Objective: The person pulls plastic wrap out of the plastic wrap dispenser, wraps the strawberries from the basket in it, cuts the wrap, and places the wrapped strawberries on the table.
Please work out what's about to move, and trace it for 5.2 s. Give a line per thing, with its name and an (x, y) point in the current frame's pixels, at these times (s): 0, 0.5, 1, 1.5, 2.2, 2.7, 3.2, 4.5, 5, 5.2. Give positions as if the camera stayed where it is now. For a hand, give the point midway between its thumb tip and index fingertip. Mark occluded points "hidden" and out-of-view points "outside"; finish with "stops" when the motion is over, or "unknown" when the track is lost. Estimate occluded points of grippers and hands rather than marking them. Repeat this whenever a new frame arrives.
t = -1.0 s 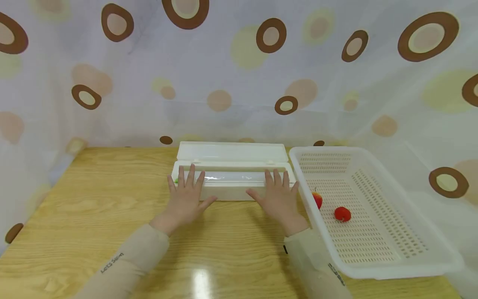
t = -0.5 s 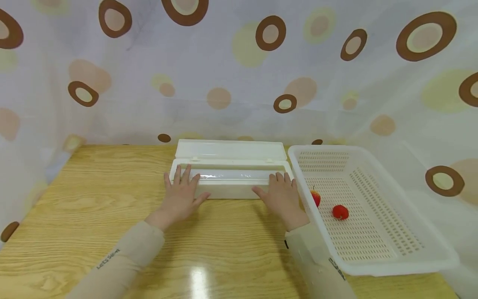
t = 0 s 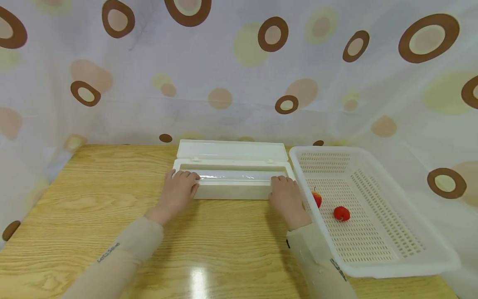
clear plastic wrap sheet: (234, 178) (235, 177) (235, 176) (235, 175) (234, 174) (235, 174) (235, 173) (236, 168) stops
left hand: (206, 181) (206, 179) (205, 178) (204, 173) (202, 172) (200, 172) (198, 170) (198, 158) (197, 155) (197, 154)
right hand: (278, 185) (279, 180) (279, 177) (278, 174) (281, 173) (282, 172) (284, 173) (287, 167) (288, 163) (289, 162)

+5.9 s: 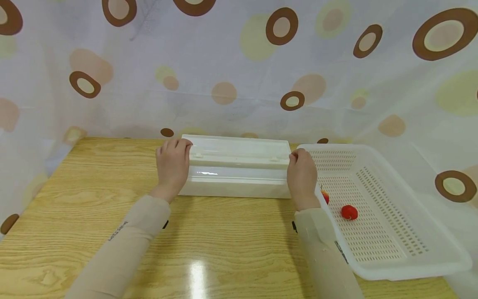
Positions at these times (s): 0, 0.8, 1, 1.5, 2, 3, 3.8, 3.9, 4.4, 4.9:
clear plastic wrap sheet: (239, 160) (240, 158) (240, 157) (240, 156) (240, 156) (240, 153) (239, 160) (240, 163) (241, 172) (241, 182)
left hand: (199, 146) (197, 140) (197, 139) (195, 137) (194, 135) (189, 129) (182, 148) (183, 152) (185, 165) (184, 186)
right hand: (295, 155) (297, 150) (298, 149) (301, 147) (305, 144) (311, 142) (318, 155) (319, 159) (320, 172) (316, 188)

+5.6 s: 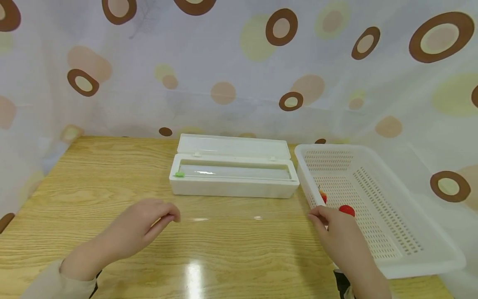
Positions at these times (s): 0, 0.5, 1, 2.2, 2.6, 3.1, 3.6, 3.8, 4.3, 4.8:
clear plastic wrap sheet: (239, 198) (238, 205) (238, 207) (236, 212) (237, 214) stops
left hand: (184, 216) (186, 229) (185, 235) (189, 248) stops
right hand: (309, 215) (306, 236) (307, 243) (299, 252) (299, 253) (298, 254) (294, 260) (291, 258) (292, 259) (296, 265)

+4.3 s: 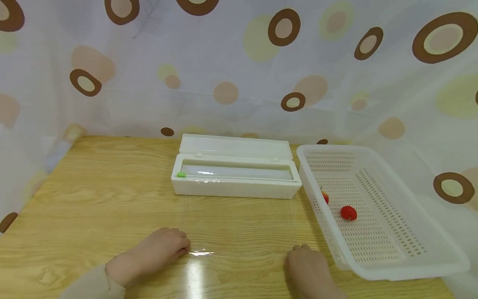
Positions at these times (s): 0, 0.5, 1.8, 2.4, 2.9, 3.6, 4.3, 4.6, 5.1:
red strawberry: (348, 213) (348, 213) (348, 213) (347, 214) (343, 180) (260, 191) (225, 226) stops
left hand: (193, 249) (192, 250) (194, 249) (194, 249) (194, 249) (193, 249) (193, 249) (194, 247) (194, 236)
right hand: (294, 260) (298, 267) (346, 207) (344, 211) (341, 179) (264, 195) (230, 225) (230, 227) (227, 232)

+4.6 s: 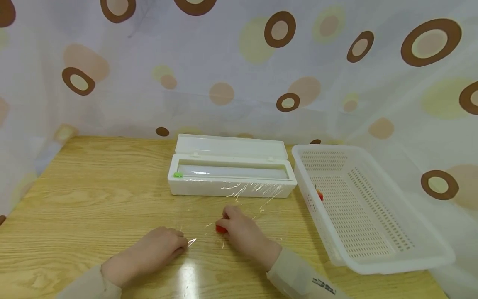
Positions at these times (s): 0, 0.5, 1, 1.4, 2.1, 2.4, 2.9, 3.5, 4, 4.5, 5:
clear plastic wrap sheet: (230, 208) (232, 208) (232, 206) (230, 202) (231, 199) (230, 198) (230, 196) (231, 195) stops
red strawberry: (223, 227) (222, 225) (222, 226) (223, 227) (226, 224) (227, 223) (225, 221) (227, 219) (230, 218) stops
left hand: (191, 247) (191, 236) (191, 228) (189, 219) (231, 233) (226, 225) (225, 219) (232, 218) stops
right hand: (227, 226) (224, 232) (227, 227) (227, 223) (227, 218) (227, 217) (226, 208) (233, 203) (252, 212) unknown

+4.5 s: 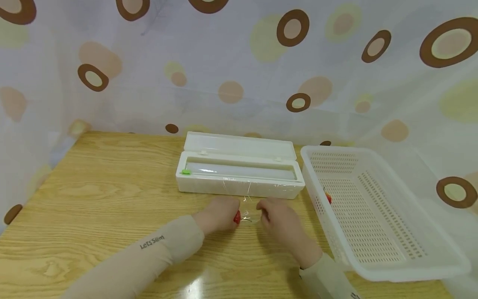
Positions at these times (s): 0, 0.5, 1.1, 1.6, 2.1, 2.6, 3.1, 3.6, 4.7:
clear plastic wrap sheet: (242, 198) (241, 195) (239, 194) (239, 192) (238, 191) (239, 190) (240, 187) stops
red strawberry: (236, 217) (236, 214) (235, 214) (234, 209) (233, 207) (234, 202) (237, 198) (234, 194) (234, 188)
left hand: (239, 217) (239, 215) (237, 214) (238, 208) (236, 204) (235, 198) (234, 193) (236, 191) (228, 186)

